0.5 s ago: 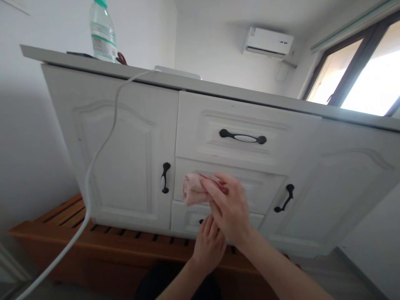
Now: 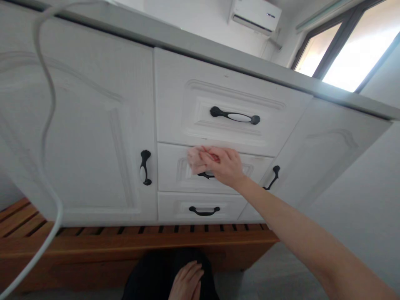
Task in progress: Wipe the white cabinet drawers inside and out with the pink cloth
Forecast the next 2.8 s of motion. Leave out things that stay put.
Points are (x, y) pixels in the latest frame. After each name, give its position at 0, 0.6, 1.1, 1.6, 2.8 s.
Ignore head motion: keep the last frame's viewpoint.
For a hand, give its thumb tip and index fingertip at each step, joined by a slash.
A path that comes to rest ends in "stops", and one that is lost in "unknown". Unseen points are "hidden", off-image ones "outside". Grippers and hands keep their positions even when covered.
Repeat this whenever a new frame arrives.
pink cloth: (200, 159) (217, 166) (153, 181) (189, 172) (167, 189)
left hand: (196, 279)/(205, 272) (198, 282)/(207, 273) (182, 275)/(184, 257) stops
right hand: (211, 162)/(199, 154) (227, 169)/(221, 160) (162, 184)/(155, 180) (194, 169)/(191, 169) (169, 195)/(160, 192)

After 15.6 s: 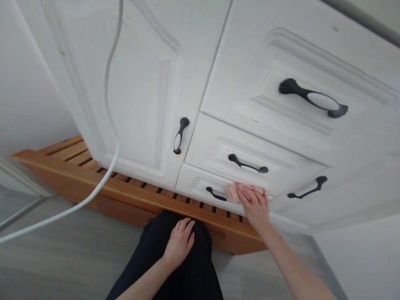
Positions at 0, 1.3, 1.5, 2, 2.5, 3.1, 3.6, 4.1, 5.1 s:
pink cloth: (239, 193) (194, 200) (216, 210) (228, 204) (213, 200) (252, 205) (241, 221) (239, 279) outside
left hand: (192, 233)/(196, 223) (191, 233)/(195, 222) (192, 233)/(196, 222) (192, 233)/(196, 223) (191, 233)/(195, 223) (191, 233)/(195, 223) (191, 233)/(195, 223) (224, 283)/(223, 258) outside
right hand: (247, 200)/(238, 190) (196, 204)/(191, 200) (217, 211)/(211, 210) (229, 207)/(220, 201) (212, 205)/(208, 202) (252, 208)/(245, 203) (247, 230)/(241, 217) (255, 282)/(238, 269) outside

